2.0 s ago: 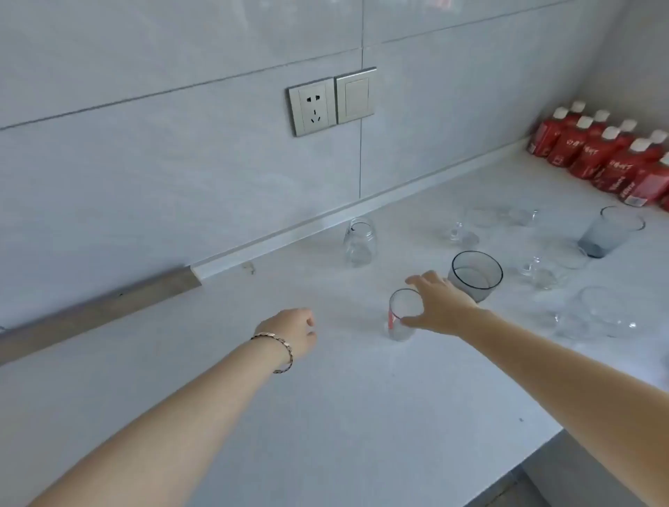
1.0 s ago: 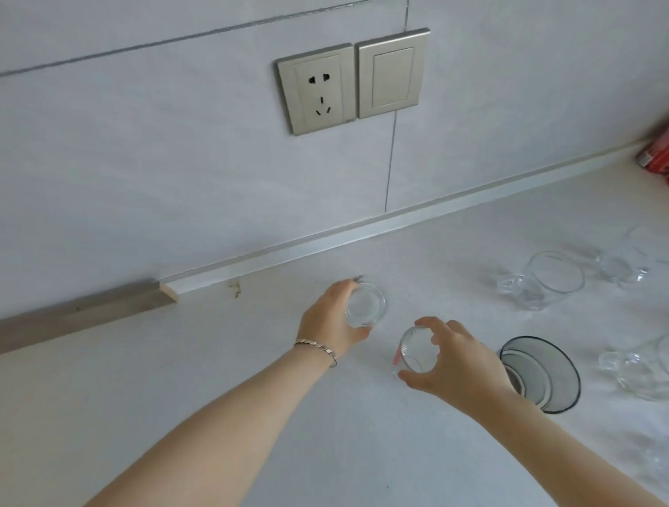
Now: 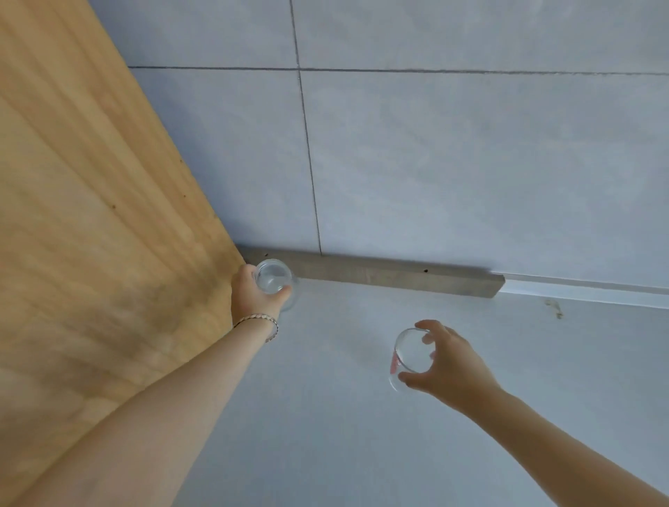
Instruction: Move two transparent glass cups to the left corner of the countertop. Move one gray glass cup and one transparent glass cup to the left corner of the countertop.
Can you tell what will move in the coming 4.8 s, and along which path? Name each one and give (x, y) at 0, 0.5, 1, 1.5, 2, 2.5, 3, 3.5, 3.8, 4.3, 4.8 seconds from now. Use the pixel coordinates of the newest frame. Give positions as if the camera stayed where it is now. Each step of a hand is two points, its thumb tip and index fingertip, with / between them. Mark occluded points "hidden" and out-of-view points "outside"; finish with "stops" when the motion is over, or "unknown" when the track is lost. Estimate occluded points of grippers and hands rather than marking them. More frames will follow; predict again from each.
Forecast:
clear glass jar mug: (276, 283) (263, 272) (257, 269) (256, 275) stops
clear glass with red logo: (411, 358) (304, 276) (289, 266) stops
smoky gray tumbler: outside outside outside outside outside outside outside (406, 380) (335, 299) (335, 274) (333, 274)
clear glass mug: outside outside outside outside outside outside outside (568, 429) (445, 374) (380, 300) (369, 283)
left hand: (288, 288)/(267, 278) (273, 271)/(254, 266) (269, 290)/(251, 260) (501, 427)/(490, 414) outside outside outside (438, 409)/(393, 338) (350, 322)/(325, 265) (343, 289)/(330, 244) (342, 287)/(327, 243)
right hand: (396, 375)/(412, 324) (290, 284)/(309, 250) (332, 321)/(336, 298) outside/(633, 473) outside outside outside (587, 472)/(557, 391) (449, 405)/(434, 340) (386, 315)/(371, 273) (349, 302)/(390, 268)

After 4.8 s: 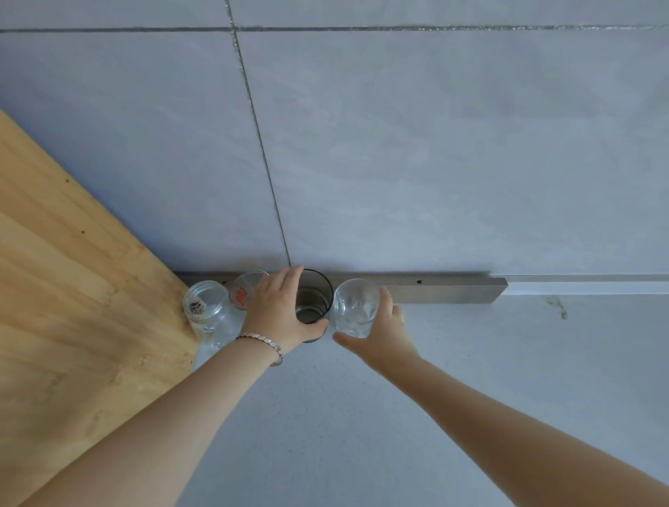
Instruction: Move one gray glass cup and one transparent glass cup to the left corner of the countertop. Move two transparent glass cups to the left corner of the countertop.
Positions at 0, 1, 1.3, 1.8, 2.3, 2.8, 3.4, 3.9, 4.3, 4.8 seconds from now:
clear glass mug: outside outside outside outside outside outside outside (451, 373) (412, 314) (405, 312)
small clear glass mug: outside outside outside outside outside outside (536, 493) (277, 436) (276, 431) (272, 427)
left hand: (325, 318)/(300, 263) (662, 483)/(631, 461) outside outside outside outside outside/(571, 479) (307, 472)/(262, 424) (297, 461)/(256, 406) (291, 454)/(248, 405)
right hand: (336, 336)/(379, 285) outside outside outside outside outside outside (430, 350)/(472, 332) (386, 304)/(432, 285) (400, 324)/(411, 329)

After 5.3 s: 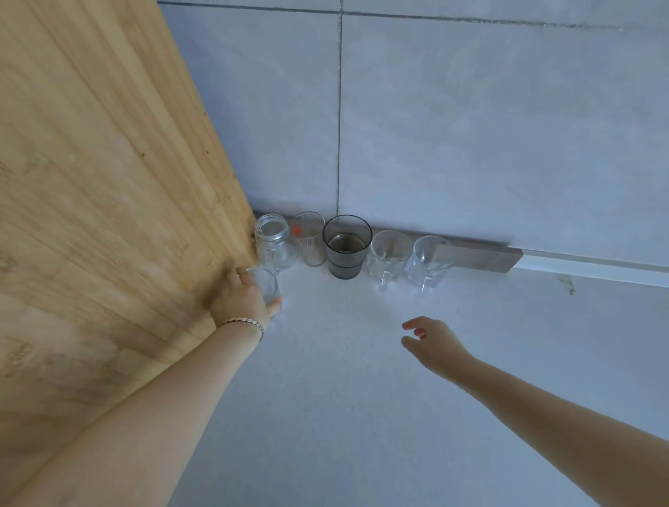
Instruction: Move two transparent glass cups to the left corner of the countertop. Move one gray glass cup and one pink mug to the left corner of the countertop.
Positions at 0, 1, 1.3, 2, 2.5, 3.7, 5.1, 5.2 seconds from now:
small clear glass mug: (261, 285) hidden hidden hidden hidden (249, 293) stops
pink mug: outside outside outside hidden hidden outside (353, 312) (356, 310)
ribbed gray glass: outside outside outside outside outside outside (303, 282) (303, 282)
left hand: (282, 299)/(242, 272) outside outside outside outside outside (311, 302)/(306, 256) (311, 302)/(306, 255)
right hand: (404, 336)/(401, 324) outside unknown

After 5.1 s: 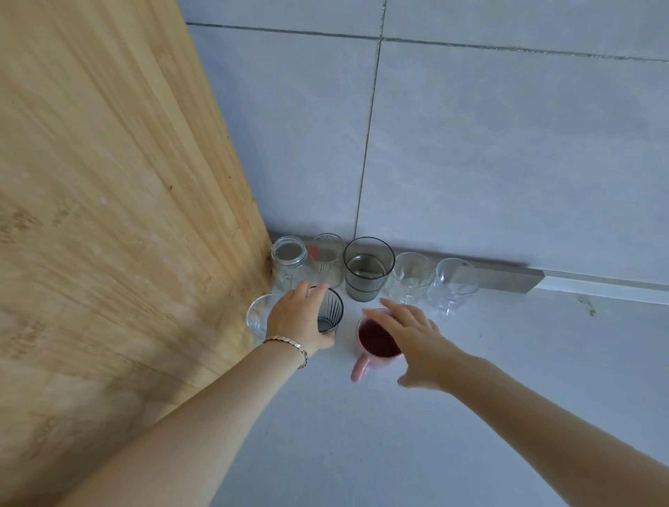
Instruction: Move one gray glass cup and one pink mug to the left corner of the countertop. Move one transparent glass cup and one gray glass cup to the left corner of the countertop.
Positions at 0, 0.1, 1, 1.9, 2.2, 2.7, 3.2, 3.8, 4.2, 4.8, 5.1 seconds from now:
pink mug: (378, 341) (382, 339) (369, 320) hidden hidden hidden hidden hidden (356, 316) stops
ribbed gray glass: (326, 310) (326, 310) (312, 313) stops
clear glass mug: outside outside outside outside outside outside outside outside outside (464, 420) (430, 336)
ribbed gray glass: outside outside outside outside outside outside outside outside outside (593, 492) (528, 416)
left hand: (333, 331)/(327, 281) (333, 331)/(327, 280) (369, 352)/(369, 311) outside outside outside outside outside outside (495, 477)/(454, 399) (448, 367)/(434, 312)
right hand: (396, 378)/(366, 307) (370, 383)/(399, 295) (433, 414)/(432, 388) unknown

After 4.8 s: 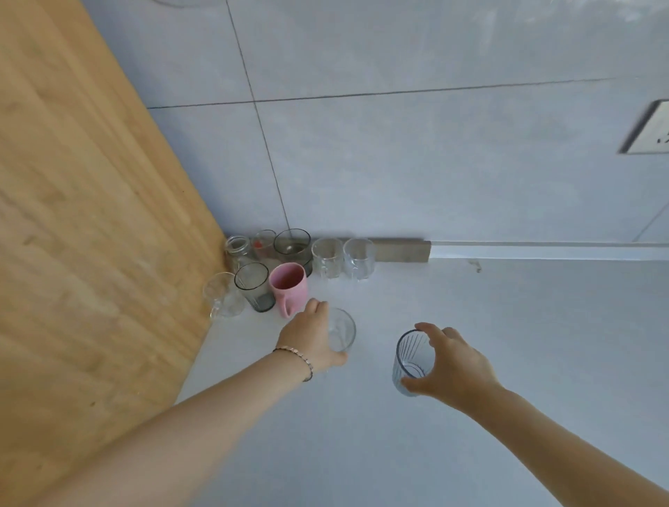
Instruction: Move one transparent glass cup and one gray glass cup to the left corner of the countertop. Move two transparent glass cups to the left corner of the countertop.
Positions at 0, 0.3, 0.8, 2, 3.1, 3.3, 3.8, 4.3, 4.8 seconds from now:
clear glass mug: (339, 330) (332, 288) (329, 291) hidden hidden hidden hidden hidden (325, 289)
ribbed gray glass: (413, 360) (389, 326) (356, 284) hidden hidden hidden hidden (359, 288) (359, 288)
left hand: (346, 355)/(325, 313) (337, 303)/(330, 269) (336, 299)/(329, 264) outside outside outside outside outside outside
right hand: (397, 377)/(412, 320) (373, 339)/(389, 293) (343, 294)/(361, 261) outside unknown

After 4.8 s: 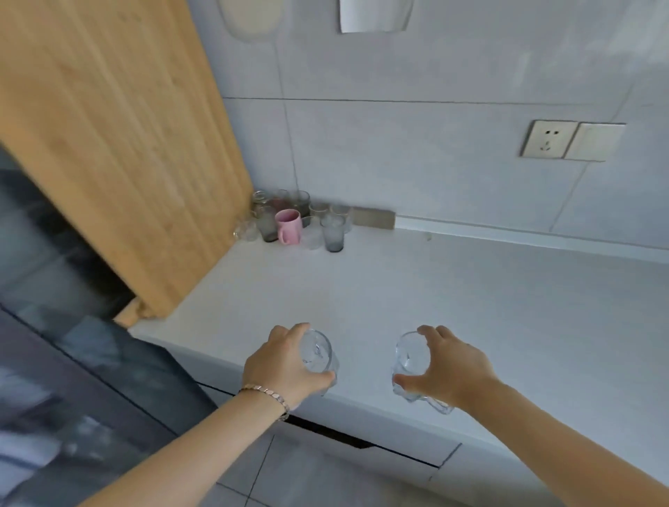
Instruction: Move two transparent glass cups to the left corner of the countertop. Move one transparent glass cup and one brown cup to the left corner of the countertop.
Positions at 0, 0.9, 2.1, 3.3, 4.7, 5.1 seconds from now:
small clear glass mug: (318, 355) (210, 215) (218, 216) hidden hidden hidden
clear glass cup with handle: (412, 361) (279, 252) (254, 244) hidden hidden hidden
left hand: (335, 369)/(314, 320) (230, 247)/(219, 233) (238, 250)/(231, 230) (641, 447)/(635, 443) unknown
right hand: (389, 374)/(411, 324) (258, 255)/(283, 235) (243, 250)/(263, 231) outside unknown

